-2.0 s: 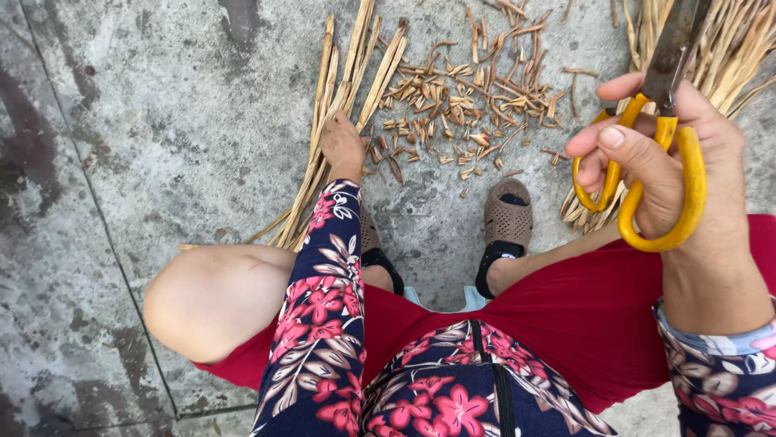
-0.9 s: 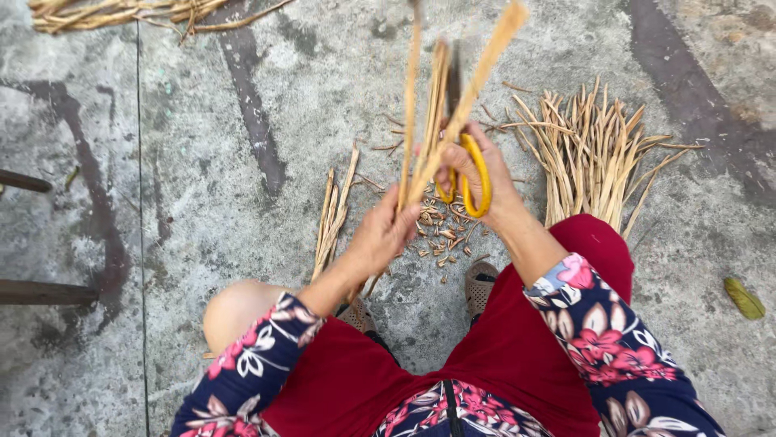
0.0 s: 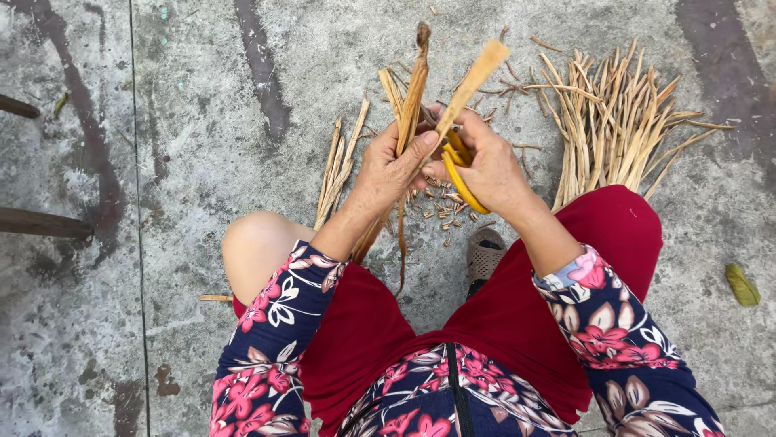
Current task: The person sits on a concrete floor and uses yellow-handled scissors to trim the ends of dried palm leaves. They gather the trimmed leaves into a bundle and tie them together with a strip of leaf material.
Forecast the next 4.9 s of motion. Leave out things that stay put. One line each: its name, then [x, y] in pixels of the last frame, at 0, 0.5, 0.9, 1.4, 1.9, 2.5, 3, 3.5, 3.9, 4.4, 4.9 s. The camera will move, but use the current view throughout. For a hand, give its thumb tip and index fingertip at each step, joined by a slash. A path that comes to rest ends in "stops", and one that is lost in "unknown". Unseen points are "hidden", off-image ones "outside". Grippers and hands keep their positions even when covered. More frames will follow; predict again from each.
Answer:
yellow-handled scissors: [451, 148] [494, 147] [485, 147] [493, 140] [548, 102] [518, 109] [469, 149] [470, 143] [478, 135] [522, 104] [537, 101]
bunch of dried palm leaves: [404, 152] [370, 133] [378, 139] [392, 135] [400, 154] [431, 154] [406, 146] [409, 142] [417, 135] [435, 129] [439, 127]
left hand: [433, 139]/[436, 126] [393, 127]/[381, 128] [404, 138]/[386, 120] [419, 139]/[412, 127] [423, 140]/[431, 135] [465, 148]/[463, 139] [437, 123]/[424, 116] [437, 115]/[432, 112] [445, 108]/[440, 107] [461, 110]/[461, 107] [465, 111]/[475, 108]
right hand: [427, 172]/[437, 112] [459, 179]/[474, 118] [452, 184]/[471, 128] [461, 172]/[475, 125] [507, 114]/[531, 79] [478, 125]/[498, 80] [426, 175]/[468, 103] [426, 171]/[472, 97] [440, 163]/[478, 104] [476, 125]/[501, 87] [489, 109]/[520, 73]

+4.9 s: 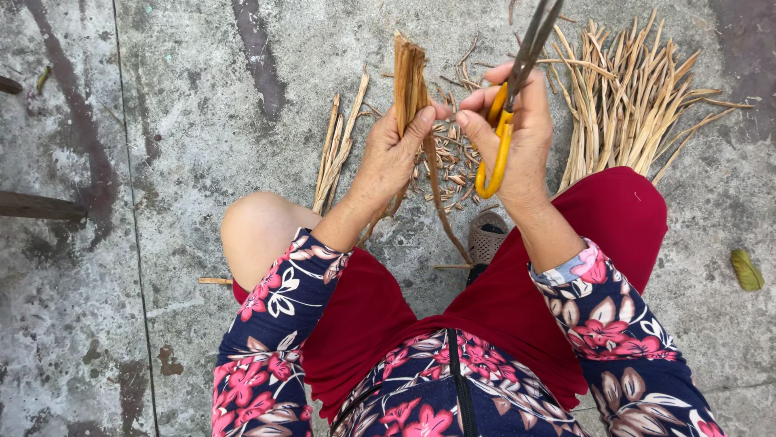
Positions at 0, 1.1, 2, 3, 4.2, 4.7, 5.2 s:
yellow-handled scissors: [507, 107] [466, 134] [483, 114] [515, 104] [445, 141] [436, 143] [496, 107]
bunch of dried palm leaves: [410, 127] [395, 139] [407, 139] [415, 143] [393, 138] [390, 138] [394, 147]
left hand: [436, 113]/[447, 108] [415, 109]/[414, 101] [425, 112]/[434, 106] [430, 128]/[447, 108] [404, 111]/[411, 101] [399, 113]/[408, 102] [421, 134]/[427, 121]
right hand: [459, 113]/[490, 77] [421, 159]/[459, 97] [439, 125]/[462, 94] [470, 115]/[494, 75] [401, 163]/[436, 99] [398, 161]/[428, 115] [453, 127]/[475, 71]

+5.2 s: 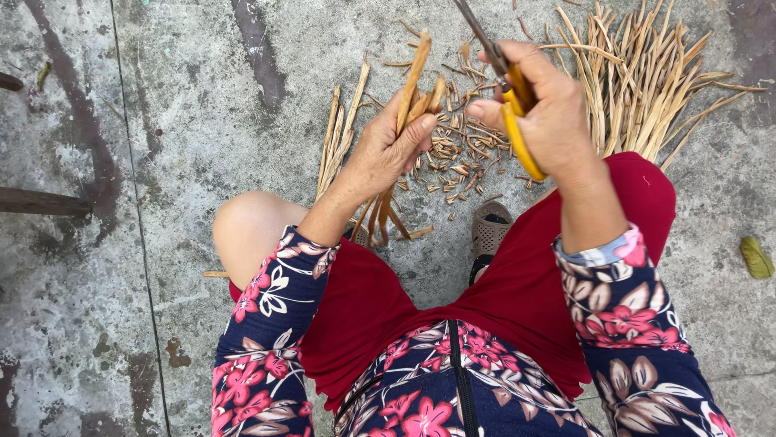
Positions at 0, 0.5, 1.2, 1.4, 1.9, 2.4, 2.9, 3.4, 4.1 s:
yellow-handled scissors: [508, 90] [483, 132] [477, 82] [482, 85] [470, 125] [691, 194] [630, 242] [743, 268] [535, 120]
bunch of dried palm leaves: [403, 134] [401, 133] [416, 133] [418, 123] [406, 144] [634, 199] [612, 197] hidden hidden
bunch of dried palm leaves: [332, 148] [332, 148] [332, 148] [332, 148] [332, 148] [332, 148] [332, 148] [332, 181] [334, 162]
left hand: [431, 119]/[436, 106] [433, 122]/[432, 111] [432, 145]/[427, 127] [418, 140]/[406, 127] [415, 151]/[419, 135] [302, 90]/[277, 54] [291, 129]/[284, 116] [335, 184]/[328, 175] [341, 165]/[334, 162]
right hand: [464, 112]/[486, 53] [462, 160]/[472, 105] [453, 101]/[473, 56] [456, 103]/[478, 57] [461, 126]/[466, 107] [678, 179]/[686, 179] [624, 222]/[627, 226] [689, 209]/[707, 198] [503, 144]/[511, 104]

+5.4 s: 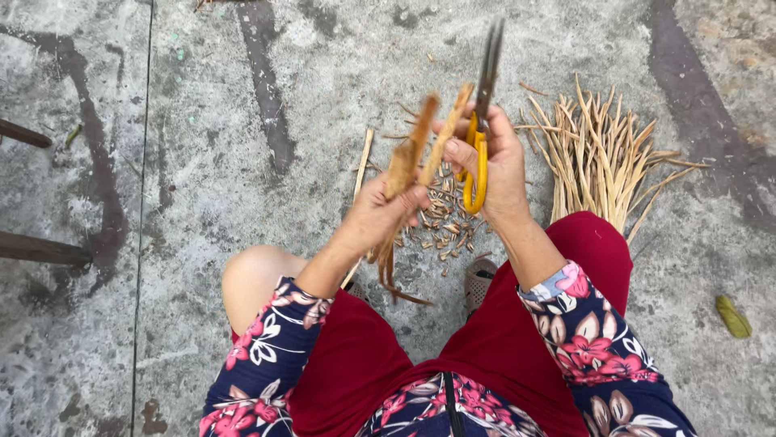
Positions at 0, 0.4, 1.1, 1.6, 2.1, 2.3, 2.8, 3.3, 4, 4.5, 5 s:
yellow-handled scissors: [478, 131] [464, 150] [449, 185] [434, 188] [437, 194] [437, 195] [454, 183] [483, 150] [495, 155] [462, 172] [439, 199]
bunch of dried palm leaves: [400, 188] [389, 174] [362, 171] [361, 173] [367, 175] [368, 175] [385, 178] [428, 199] [424, 200] [399, 195] [362, 186]
left hand: [418, 187]/[424, 180] [413, 176]/[418, 161] [386, 151]/[388, 136] [391, 161]/[385, 149] [394, 162]/[391, 155] [395, 162]/[392, 156] [408, 169]/[407, 165] [441, 209]/[456, 210] [427, 206]/[439, 205] [425, 194]/[425, 178] [394, 166]/[391, 158]
right hand: [450, 146]/[464, 114] [439, 174]/[446, 143] [417, 202]/[436, 143] [403, 216]/[434, 161] [402, 216]/[435, 166] [402, 217]/[436, 170] [421, 187]/[444, 159] [450, 158]/[471, 122] [473, 180]/[467, 139] [441, 197]/[434, 156] [408, 225]/[421, 166]

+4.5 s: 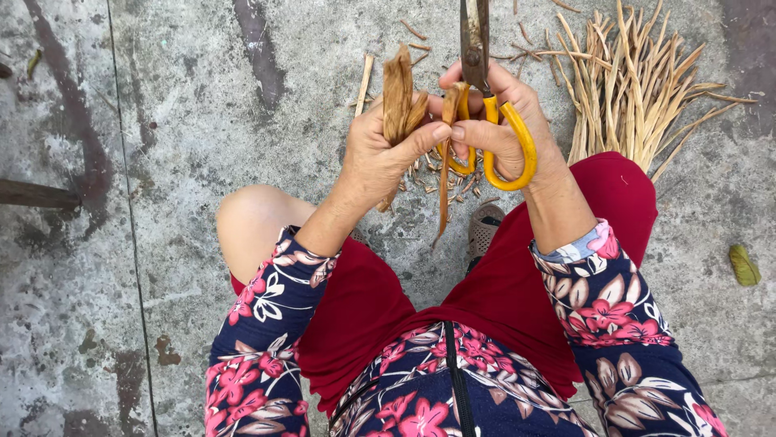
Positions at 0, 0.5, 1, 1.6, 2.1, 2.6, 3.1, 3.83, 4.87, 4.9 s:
yellow-handled scissors: [481, 102] [451, 135] [446, 136] [489, 105] [502, 91] [503, 83] [479, 107] [437, 126] [555, 76] [566, 78]
bunch of dried palm leaves: [406, 131] [368, 120] [363, 119] [393, 127] [433, 132] [413, 148] [408, 138] [388, 131] [204, 108] [184, 114]
left hand: [436, 129]/[437, 109] [400, 94]/[397, 84] [393, 92]/[390, 89] [412, 92]/[416, 72] [462, 146]/[446, 88] [434, 125]/[437, 118] [417, 101]/[416, 96] [391, 83]/[390, 87] [175, 24]/[164, 34] [156, 25]/[135, 29]
right hand: [454, 132]/[448, 82] [415, 166]/[432, 95] [408, 162]/[429, 111] [443, 110]/[468, 77] [458, 101]/[485, 60] [458, 105]/[479, 46] [433, 123]/[459, 61] [401, 157]/[434, 97] [535, 60]/[527, 56] [550, 59]/[542, 55]

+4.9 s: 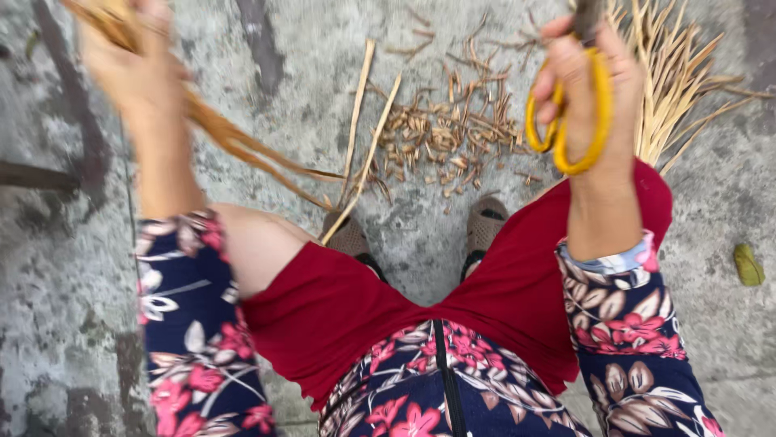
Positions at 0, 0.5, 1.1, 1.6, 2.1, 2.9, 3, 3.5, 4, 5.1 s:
yellow-handled scissors: [576, 67] [630, 112] [632, 175] [612, 163] [572, 77] [481, 103] [486, 93] [467, 115] [465, 126] [461, 127]
bunch of dried palm leaves: [182, 97] [238, 131] [350, 189] [373, 144] [450, 143] [410, 107] [400, 105] [401, 104] [389, 104] [390, 107]
pair of dried palm leaf strips: [367, 131] [367, 131] [377, 139] [386, 100] [526, 89] [446, 112] [449, 101] [437, 106] [431, 108] [438, 118]
left hand: [152, 3]/[131, 8] [288, 79]/[282, 79] [393, 159]/[383, 152] [390, 127]/[387, 125] [479, 151]/[482, 139] [446, 89]/[435, 75] [437, 80]/[419, 62] [446, 93]/[435, 74] [422, 80]/[414, 63] [427, 88]/[418, 75]
right hand: [560, 46]/[552, 42] [599, 109]/[607, 84] [590, 180]/[602, 148] [571, 172]/[587, 138] [528, 78]/[563, 38] [447, 110]/[471, 63] [449, 108]/[473, 63] [430, 128]/[452, 87] [423, 150]/[464, 82] [419, 146]/[465, 87]

